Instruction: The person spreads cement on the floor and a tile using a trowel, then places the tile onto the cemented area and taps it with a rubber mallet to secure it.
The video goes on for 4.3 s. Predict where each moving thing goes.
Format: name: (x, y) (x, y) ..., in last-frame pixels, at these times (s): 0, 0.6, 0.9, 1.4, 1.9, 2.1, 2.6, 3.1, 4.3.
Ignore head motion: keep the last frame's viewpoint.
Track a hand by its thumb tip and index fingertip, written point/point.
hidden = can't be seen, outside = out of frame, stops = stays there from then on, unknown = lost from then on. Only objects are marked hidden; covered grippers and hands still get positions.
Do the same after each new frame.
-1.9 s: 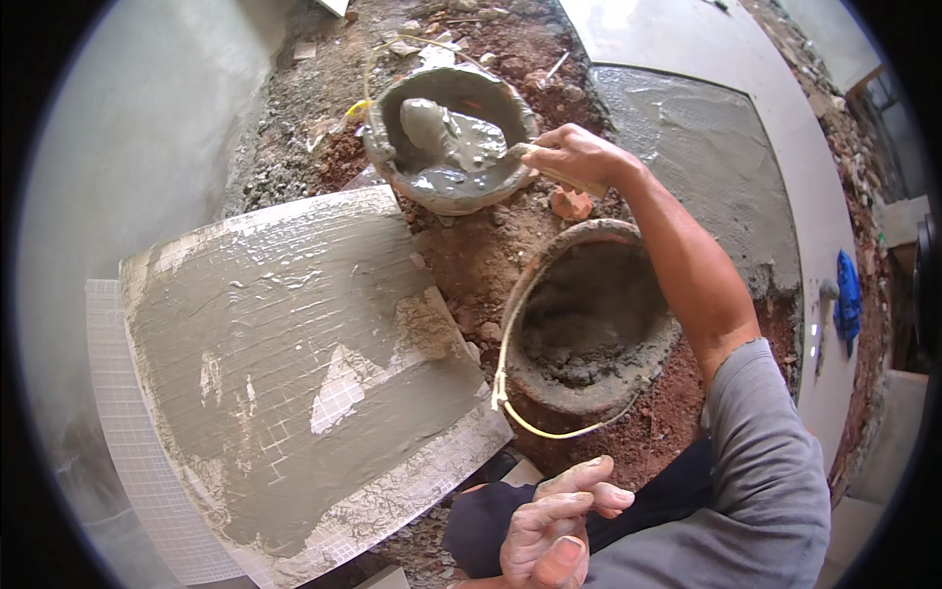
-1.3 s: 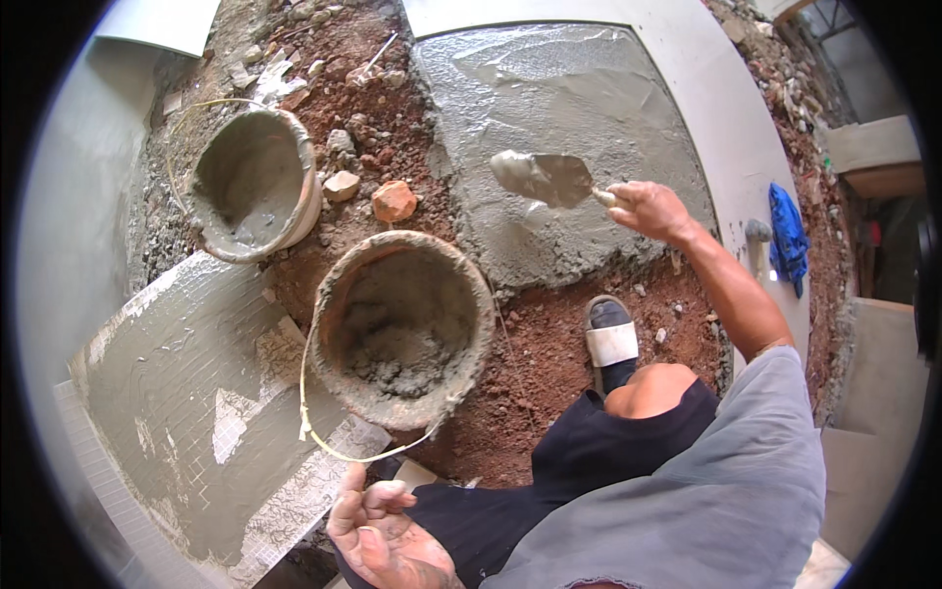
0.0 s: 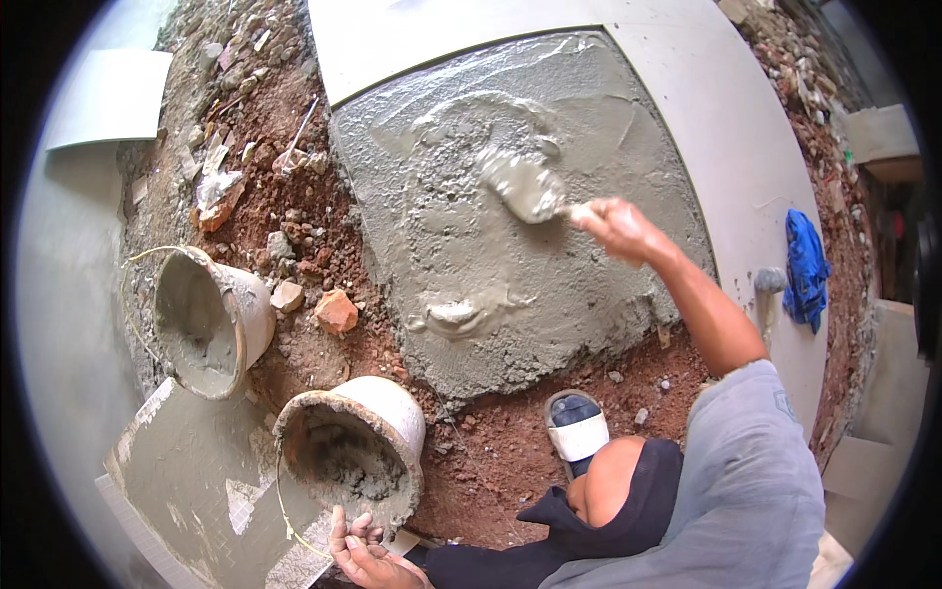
steel trowel with wooden handle: (539, 197) (591, 82) (449, 121) (446, 184) (539, 345) (486, 348) (676, 283) (557, 291) (555, 145)
left hand: (344, 538)/(335, 512) (349, 534)/(339, 510) (352, 542)/(342, 517) (355, 573)/(348, 548) outside/(337, 567) outside/(339, 567) (338, 569)/(325, 537) (338, 539)/(325, 512) (352, 537)/(340, 513)
right hand: (572, 210)/(583, 220) (600, 94)/(607, 115) (456, 138)/(466, 160) (474, 192)/(500, 203) (579, 383)/(588, 361) (530, 397)/(531, 369) (682, 323)/(690, 297) (593, 330)/(585, 303) (576, 171)/(568, 176)

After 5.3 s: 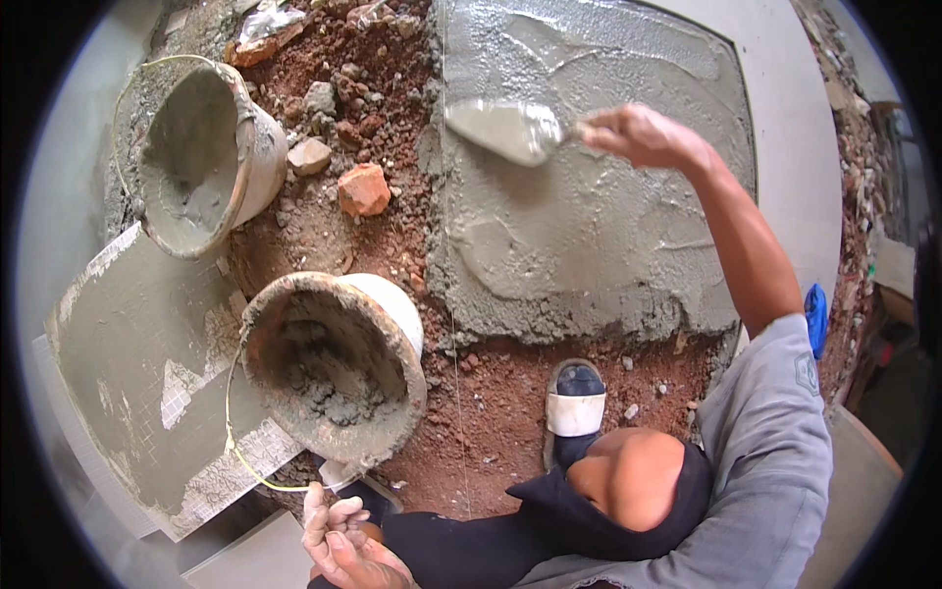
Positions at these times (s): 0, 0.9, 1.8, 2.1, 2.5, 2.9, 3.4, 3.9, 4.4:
steel trowel with wooden handle: (527, 134) (700, 310) (714, 210) (675, 183) (709, 97) (685, 73) (551, 48) (576, 154) (540, 180)
left hand: (324, 539)/(308, 494) (309, 542)/(296, 490) (320, 513)/(307, 466) (329, 494)/(316, 450) (333, 476)/(319, 437) (341, 475)/(328, 439) (343, 515)/(331, 478) (365, 562)/(358, 525) outside
right hand: (586, 138)/(582, 131) (710, 363)/(721, 349) (727, 249)/(729, 242) (712, 228)/(714, 216) (729, 130)/(715, 141) (703, 93)/(689, 110) (565, 74)/(571, 90) (607, 249)/(623, 227) (632, 287)/(625, 235)

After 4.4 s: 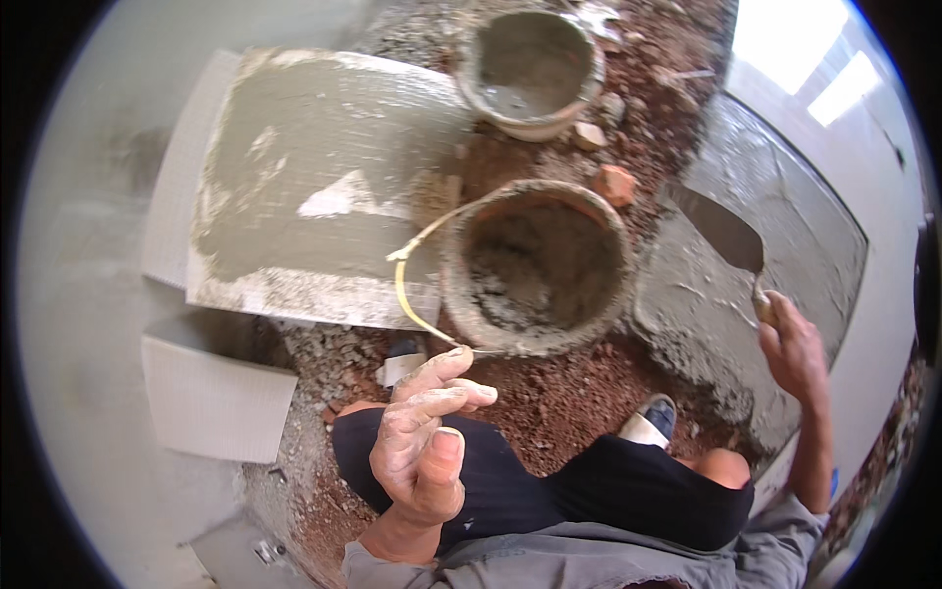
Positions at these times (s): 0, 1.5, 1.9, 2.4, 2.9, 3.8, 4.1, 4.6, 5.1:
steel trowel with wooden handle: (736, 246) (557, 264) (555, 253) (544, 260) (524, 256) (287, 241) stops
large beige tile with cement-coated back: (327, 184) (327, 184) (292, 183) (247, 195) (244, 204) (359, 168) (390, 157) (343, 152) (349, 164)
left hand: (447, 437)/(457, 392) (237, 245)/(244, 232) (216, 292)/(223, 284) (220, 306)/(232, 285) (214, 302)/(225, 278) (236, 325)/(219, 259) (250, 338)/(223, 265) (205, 347)/(200, 284) (225, 57)/(269, 12)
right hand: (765, 324)/(772, 294) (452, 301)/(482, 297) (499, 330)/(522, 305) (547, 269)/(563, 258) (533, 254)/(555, 253) (165, 120)/(206, 94) (157, 378)/(152, 295) (169, 382)/(167, 307) (181, 369)/(177, 330)

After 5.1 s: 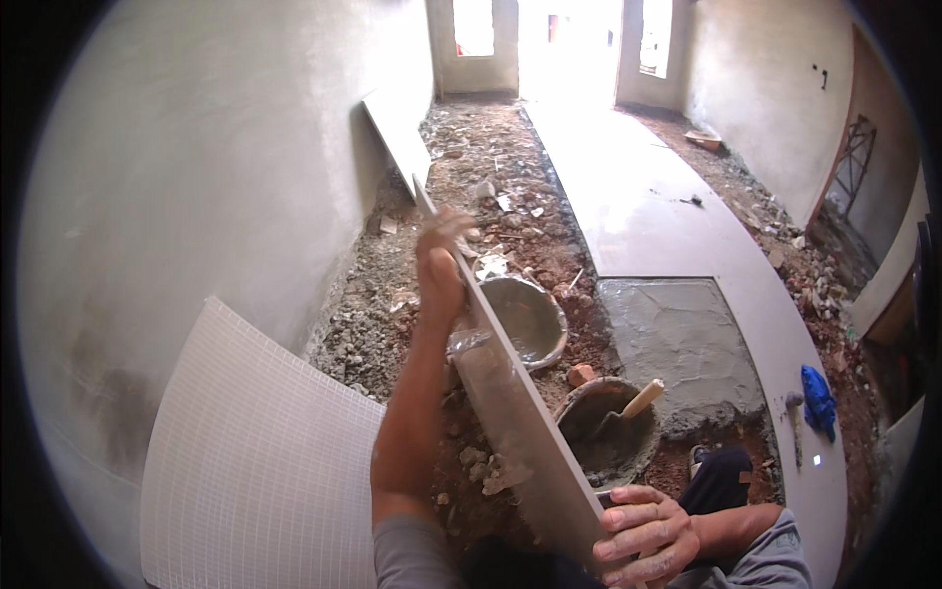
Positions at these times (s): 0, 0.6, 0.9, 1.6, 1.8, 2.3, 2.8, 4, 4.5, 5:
large beige tile with cement-coated back: (508, 398) (512, 391) (547, 400) (630, 366) (623, 369) (629, 392) (669, 373) (732, 357) (729, 352) (753, 332)
left hand: (438, 251)/(470, 224) (437, 186)/(438, 177) (409, 289)/(410, 295) (519, 465)/(519, 477) (515, 458)/(513, 472) (493, 464)/(493, 470) (439, 477)/(421, 487) (685, 310)/(661, 323) (699, 317)/(674, 328) (693, 322)/(676, 335)
right hand: outside/(605, 581) outside/(632, 570) (671, 576)/(651, 509) (649, 325)/(674, 327) (638, 346)/(664, 336) (722, 381)/(726, 388) (798, 291)/(794, 285) (796, 418)/(780, 425) (781, 446)/(766, 447) (853, 382)/(860, 376)

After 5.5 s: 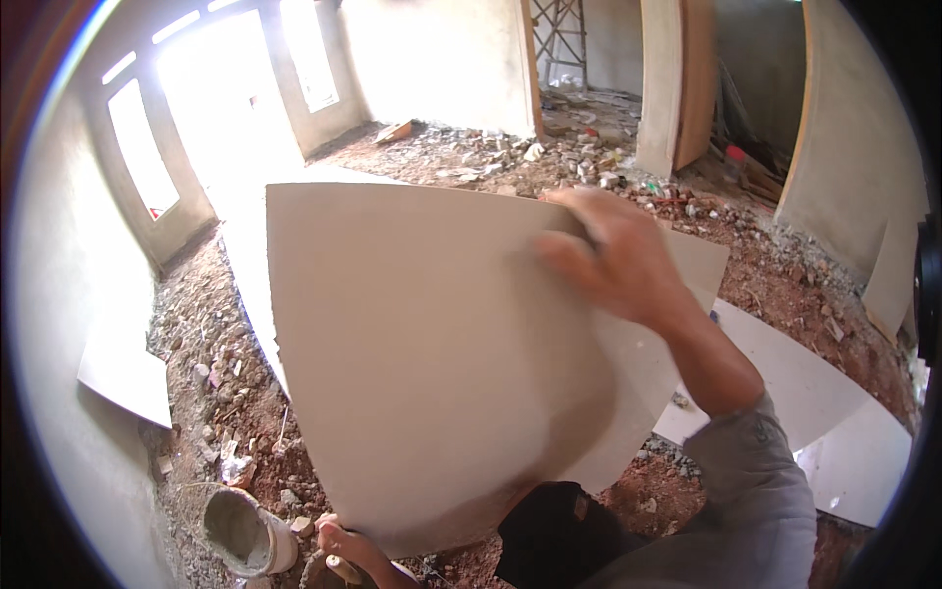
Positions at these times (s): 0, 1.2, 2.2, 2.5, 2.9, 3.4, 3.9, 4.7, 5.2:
large beige tile with cement-coated back: (464, 353) (469, 345) (479, 380) (464, 419) (449, 423) (445, 426) (447, 431) stops
left hand: (320, 524)/(339, 522) (337, 522)/(311, 523) (358, 485)/(395, 498) (356, 507)/(389, 518) (351, 508)/(383, 519) (342, 503)/(375, 514) (345, 506)/(366, 516) (339, 509)/(352, 515) (348, 499)/(365, 515)
right hand: (550, 250)/(565, 209) (700, 364)/(692, 365) (635, 322)/(640, 323) (584, 325)/(590, 330) (547, 326)/(557, 337) (538, 330)/(551, 345) (536, 335)/(550, 352) (529, 349)/(546, 362) (526, 348)/(542, 359)

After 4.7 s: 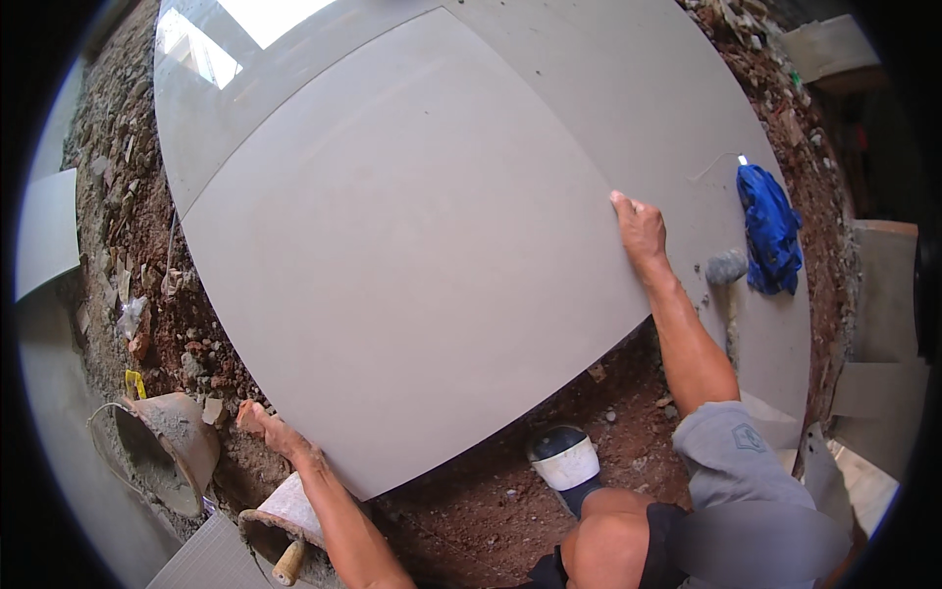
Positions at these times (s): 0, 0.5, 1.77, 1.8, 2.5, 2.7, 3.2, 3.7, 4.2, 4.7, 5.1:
rubber mallet with wooden handle: (729, 297) (729, 297) (725, 296) (726, 303) (737, 267) (670, 197) (378, 313) (346, 291) (300, 260) (249, 251) (247, 245)
left hand: (256, 403)/(274, 398) (265, 389)/(291, 398) (413, 331)/(338, 294) (417, 329)/(341, 293) (443, 296)/(351, 274) (423, 299)/(331, 280) (407, 326)/(315, 310) (405, 325)/(314, 310) (393, 304)/(300, 297) stops
right hand: (617, 191)/(628, 224) (616, 191)/(627, 217) (711, 316)/(732, 306) (718, 327)/(733, 319) (732, 317)/(738, 314) (701, 267)/(703, 275) (460, 334)/(481, 322) (426, 313)/(452, 303) (388, 286)/(417, 276) (347, 271)/(376, 263) (354, 238)/(388, 230)

